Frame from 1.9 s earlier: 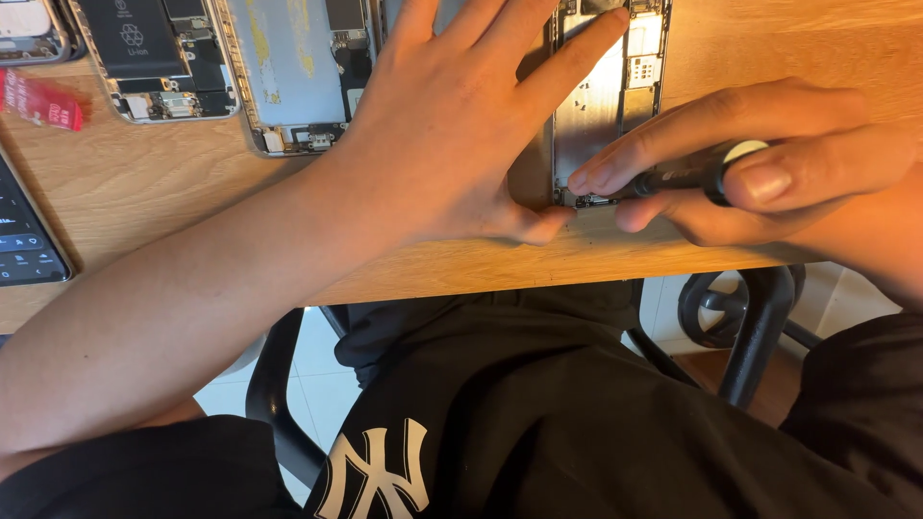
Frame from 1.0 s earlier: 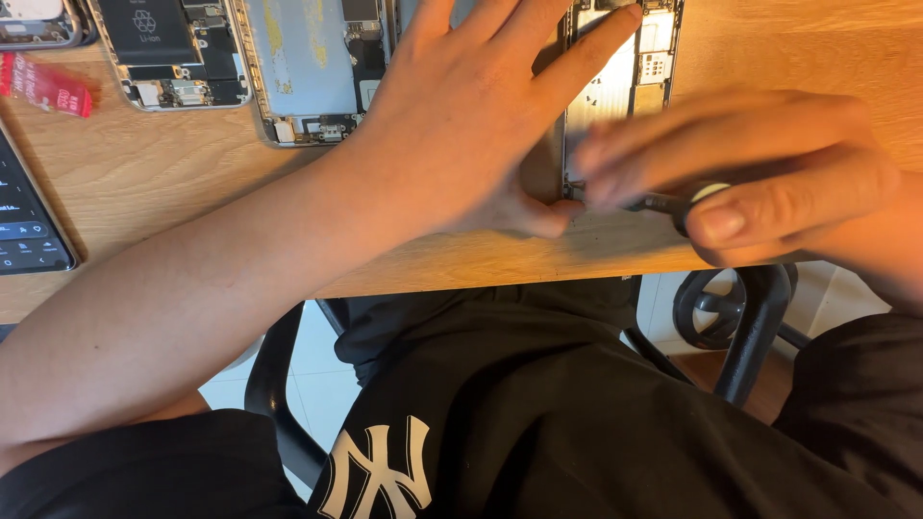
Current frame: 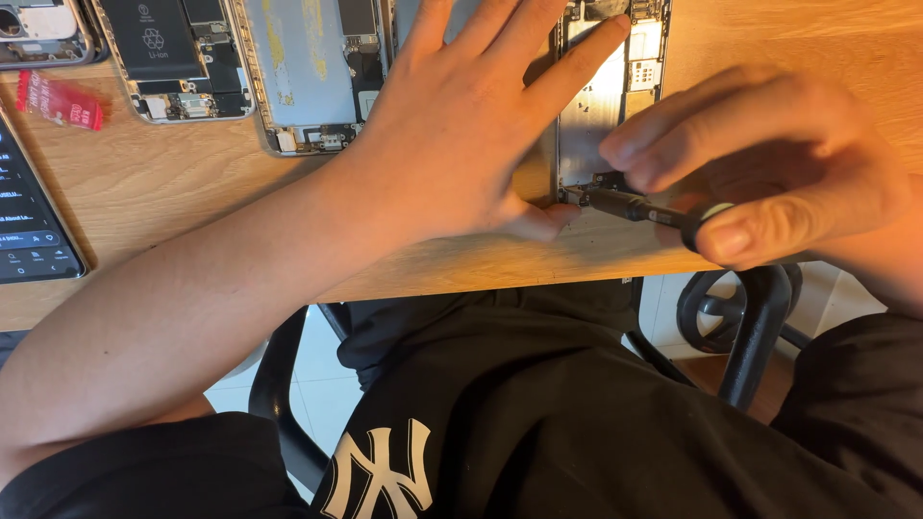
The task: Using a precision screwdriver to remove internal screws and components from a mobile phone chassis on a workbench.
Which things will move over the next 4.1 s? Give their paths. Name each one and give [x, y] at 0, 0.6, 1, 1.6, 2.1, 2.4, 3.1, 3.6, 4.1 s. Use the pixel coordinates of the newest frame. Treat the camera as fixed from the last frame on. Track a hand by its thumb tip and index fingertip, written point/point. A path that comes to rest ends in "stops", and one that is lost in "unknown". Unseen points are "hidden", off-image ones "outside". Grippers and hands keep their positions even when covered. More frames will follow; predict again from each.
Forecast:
black precision screwdriver: [652, 212] [643, 198] [687, 23] [692, 34] [720, 43] [736, 44] [746, 49] [747, 49] [718, 49]
left hand: [572, 225]/[621, 12] [574, 220]/[618, 19] [576, 211]/outside [580, 211]/[612, 6] [606, 124]/[585, 105] [604, 123]/[591, 108] [605, 117]/[593, 112] [604, 123]/[594, 109] [576, 135]/[589, 69]
right hand: [713, 251]/[657, 184] [657, 209]/[631, 188] [663, 11]/[682, 32] [653, 31]/[686, 34] [708, 58]/[688, 52] [719, 63]/[699, 52] [719, 69]/[705, 56] [713, 77]/[698, 56] [747, 44]/[724, 46]

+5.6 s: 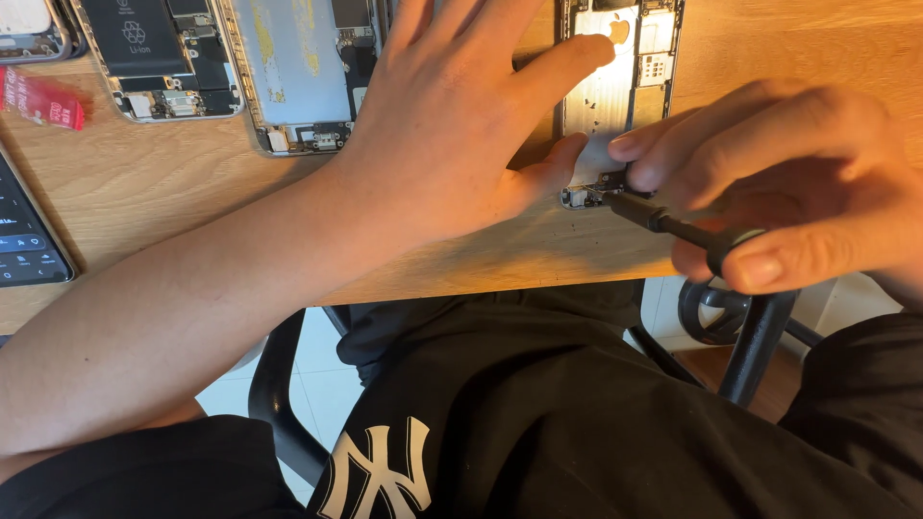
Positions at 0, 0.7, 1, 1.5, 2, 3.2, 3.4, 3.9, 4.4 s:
black precision screwdriver: [675, 226] [678, 213] [677, 226] [694, 241] [716, 22] [729, 31] [735, 35] [745, 42] [742, 133]
left hand: [578, 126]/[594, 53] [573, 126]/[593, 53] [578, 120]/[593, 53] [580, 126]/[591, 54] [585, 124]/[601, 39] [604, 109]/[588, 111] [607, 109]/[591, 115] [611, 126]/[606, 96] [572, 127]/[576, 90]
right hand: [734, 285]/[690, 219] [752, 249]/[670, 196] [749, 286]/[691, 220] [749, 293]/[651, 233] [678, 40]/[704, 30] [702, 53]/[720, 29] [701, 56]/[708, 42] [694, 63]/[697, 56] [689, 172]/[753, 107]

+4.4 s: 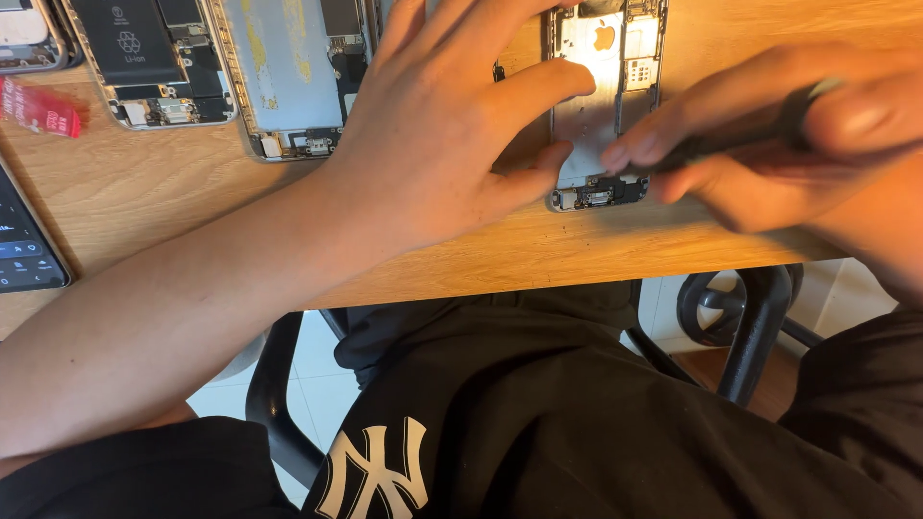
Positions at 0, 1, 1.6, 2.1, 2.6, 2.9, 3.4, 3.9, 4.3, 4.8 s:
black precision screwdriver: [721, 140] [686, 203] [693, 244] [674, 259] [699, 151] [728, 49] [733, 47] [752, 44] [765, 46] [762, 57]
left hand: [561, 134]/[564, 98] [570, 131]/[571, 86] [564, 132]/[568, 82] [560, 133]/[581, 62] [564, 145]/[588, 54] [556, 137]/[571, 62] [573, 124]/[591, 86] [598, 131]/[576, 134] stops
right hand: [674, 177]/[729, 116] [724, 239]/[643, 196] [741, 305]/[644, 236] [710, 321]/[635, 247] [672, 182]/[747, 135] [663, 58]/outside [649, 81]/outside [673, 56]/[684, 73] [682, 77]/[682, 65] [679, 94]/[680, 74]

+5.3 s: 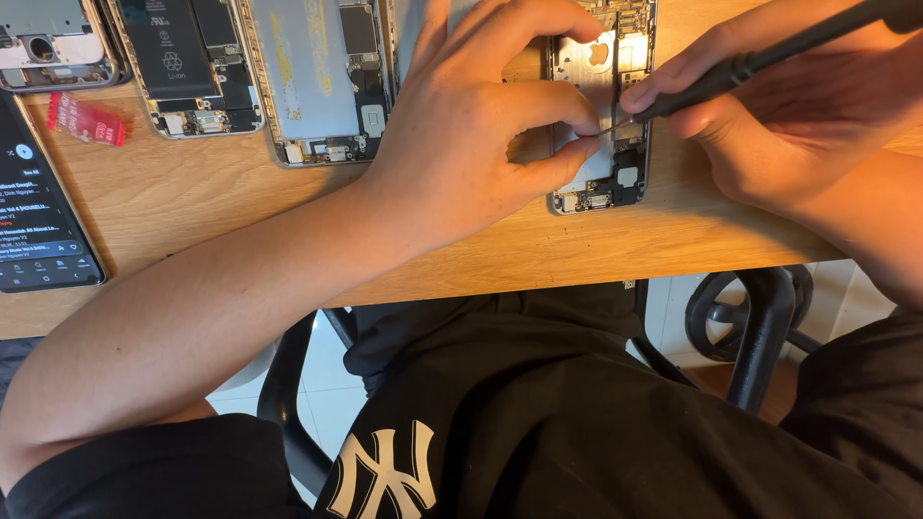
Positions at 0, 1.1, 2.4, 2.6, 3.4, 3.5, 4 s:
black precision screwdriver: [741, 68] [691, 182] [685, 233] [685, 236] [690, 258] [668, 241] [676, 24]
left hand: [599, 132]/[584, 134] [566, 135]/[571, 101] [566, 142]/[566, 95] [564, 139]/[567, 95] [562, 152]/[584, 70] [568, 151]/[587, 61] [567, 145]/[580, 56]
right hand: [665, 96]/[666, 88] [755, 194]/[645, 184] [736, 280]/[655, 228] [736, 290]/[653, 236] [723, 311]/[662, 259] [691, 292]/[664, 261] [641, 52]/outside

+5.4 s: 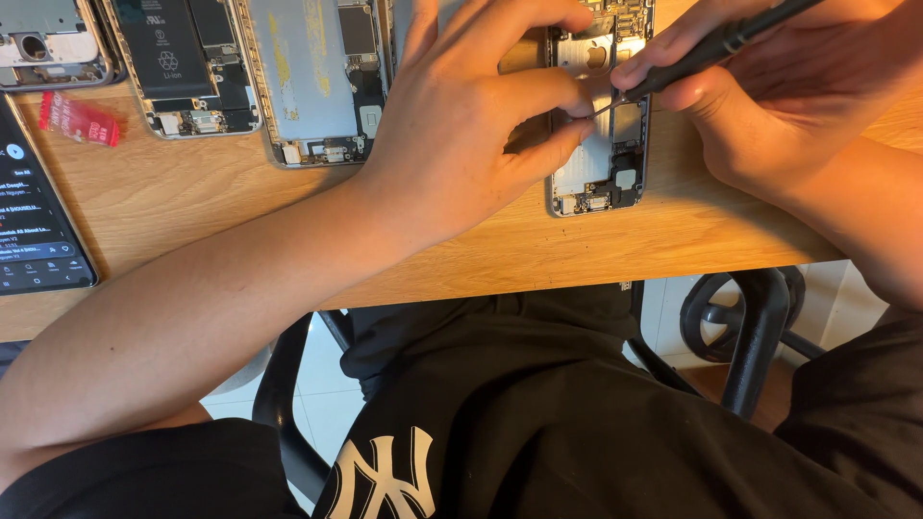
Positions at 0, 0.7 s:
right hand: [655, 47]/[668, 70] [651, 68]/[661, 77]

